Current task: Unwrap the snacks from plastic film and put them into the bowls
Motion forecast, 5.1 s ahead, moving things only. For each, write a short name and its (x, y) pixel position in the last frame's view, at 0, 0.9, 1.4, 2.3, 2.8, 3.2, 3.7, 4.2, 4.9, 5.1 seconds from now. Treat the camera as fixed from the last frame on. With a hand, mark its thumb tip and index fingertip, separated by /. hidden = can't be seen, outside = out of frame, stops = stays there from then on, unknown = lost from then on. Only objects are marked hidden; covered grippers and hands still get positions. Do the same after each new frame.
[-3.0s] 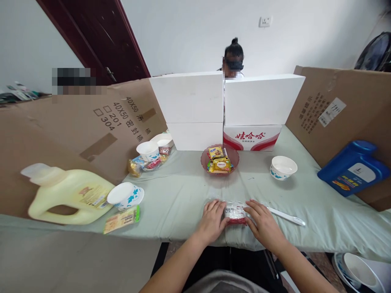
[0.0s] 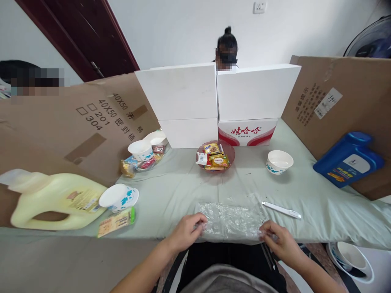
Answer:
clear plastic film sheet: (231, 222) (231, 216) (233, 217) (226, 215) (231, 217) (230, 212) (229, 210) (243, 227) (238, 222) (236, 223)
left hand: (203, 225)/(206, 227) (204, 212)/(206, 199) (204, 214)/(206, 199) (204, 214)/(203, 199) (200, 227)/(204, 229) (204, 204)/(205, 204) (224, 227)/(222, 203) (228, 232)/(235, 224) (235, 250)/(241, 241) (230, 244)/(235, 236)
right hand: (263, 232)/(261, 235) (258, 205)/(257, 195) (260, 201)/(261, 195) (247, 230)/(247, 205) (264, 234)/(259, 232) (256, 206)/(258, 205) (239, 234)/(237, 207) (272, 256)/(262, 253) (227, 201)/(225, 202) (225, 202)/(226, 203)

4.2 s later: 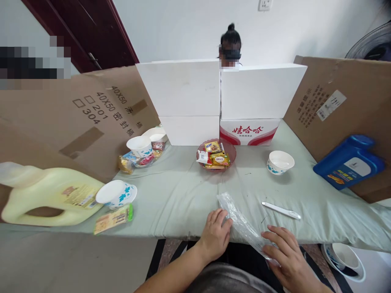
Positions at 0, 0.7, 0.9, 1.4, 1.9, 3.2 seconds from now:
clear plastic film sheet: (243, 226) (238, 221) (237, 222) (237, 215) (234, 212) (241, 233)
left hand: (228, 231)/(235, 223) (235, 249)/(241, 240) (230, 243)/(235, 236) (235, 242)/(239, 237) (231, 236)/(235, 238) (212, 219)/(215, 212)
right hand: (272, 256)/(262, 253) (228, 200)/(226, 201) (225, 201)/(227, 202) (238, 198)/(234, 191) (236, 247)/(230, 221) (249, 236)/(237, 233)

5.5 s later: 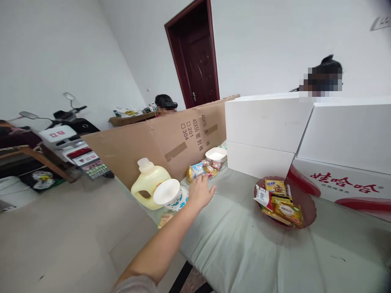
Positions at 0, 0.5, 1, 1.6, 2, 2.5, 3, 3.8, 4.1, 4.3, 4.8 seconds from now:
yellow snack packet: hidden hidden (231, 217) (297, 285) (298, 286) (297, 288) (284, 273) outside (290, 283) (290, 279) (275, 254)
clear plastic film sheet: hidden hidden (233, 221) outside outside outside (288, 275) outside outside outside outside

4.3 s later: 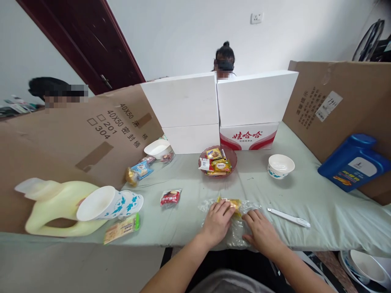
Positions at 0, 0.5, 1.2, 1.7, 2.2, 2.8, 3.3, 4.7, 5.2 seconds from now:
yellow snack packet: (230, 205) (222, 198) (219, 154) stops
clear plastic film sheet: (233, 225) (225, 224) (226, 220) (228, 223) (231, 221) (232, 221) (231, 217) (232, 223) (231, 221)
left hand: (229, 218)/(236, 209) (218, 190)/(217, 192) (219, 158)/(220, 154) (217, 211)/(220, 209) (219, 212)/(219, 195) (202, 245)/(206, 251) (202, 204)/(203, 200) (225, 231)/(226, 208) (210, 243)/(214, 221)
right hand: (246, 233)/(242, 219) (242, 224)/(242, 204) (242, 223)/(241, 204) (243, 221)/(240, 214) (240, 214)/(246, 191) (268, 252)/(264, 257) (260, 206)/(258, 201) (244, 229)/(241, 209) (263, 245)/(252, 241)

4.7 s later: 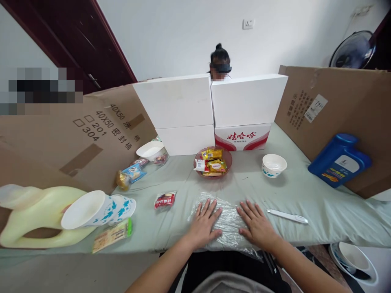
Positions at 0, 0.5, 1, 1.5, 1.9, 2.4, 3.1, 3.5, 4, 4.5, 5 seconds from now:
clear plastic film sheet: (229, 223) (227, 222) (227, 221) (227, 209) (227, 219) (230, 226) (234, 228) (242, 239) (234, 225) (227, 218) (224, 217)
left hand: (222, 232)/(222, 209) (207, 245)/(210, 223) (198, 203)/(199, 203) (205, 198)/(208, 191) (199, 201)/(202, 202) (198, 217)/(205, 219) (221, 226)/(219, 207) (228, 225)/(228, 210) (230, 239)/(236, 228) (229, 234)/(231, 233) (218, 227)/(221, 217)
right hand: (240, 229)/(237, 209) (259, 243)/(249, 240) (254, 206)/(252, 203) (247, 201)/(246, 191) (255, 207)/(252, 208) (265, 243)/(256, 242) (258, 257)/(246, 252) (266, 250)/(252, 245) (235, 214)/(232, 215) (232, 206)/(232, 196) (224, 230)/(222, 209)

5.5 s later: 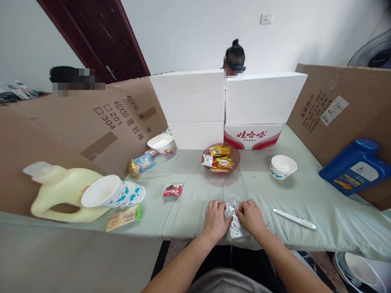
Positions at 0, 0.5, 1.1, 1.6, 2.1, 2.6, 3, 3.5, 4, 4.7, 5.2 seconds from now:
clear plastic film sheet: (235, 221) (234, 207) (240, 217) (242, 211) (237, 215) (240, 210) (285, 159) hidden hidden hidden hidden
film-wrapped red snack packet: (172, 191) (172, 191) (172, 191) (172, 191) (172, 191) (172, 191) (172, 191) (172, 191) (177, 193) (234, 213) (233, 213)
white utility knife: (294, 219) (294, 219) (294, 219) (294, 219) (294, 219) (294, 219) (294, 219) (294, 219) (292, 218) (277, 210) (269, 214)
left hand: (230, 215)/(226, 207) (228, 202)/(230, 201) (233, 217)/(233, 216) (235, 213)/(235, 212) (232, 203)/(230, 203) (226, 209)/(226, 204) (229, 211)/(231, 212) (222, 211)/(226, 209) (175, 187)/(171, 186) (224, 225)/(235, 223) (226, 225)/(227, 216)
right hand: (238, 209)/(240, 212) (244, 203)/(243, 193) (244, 219)/(244, 210) (241, 214)/(246, 201) (242, 205)/(240, 209) (238, 219)/(234, 211) (280, 164)/(276, 161) (270, 172)/(271, 172) (292, 223)/(291, 214) (281, 215)/(275, 209) (275, 215)/(266, 211)

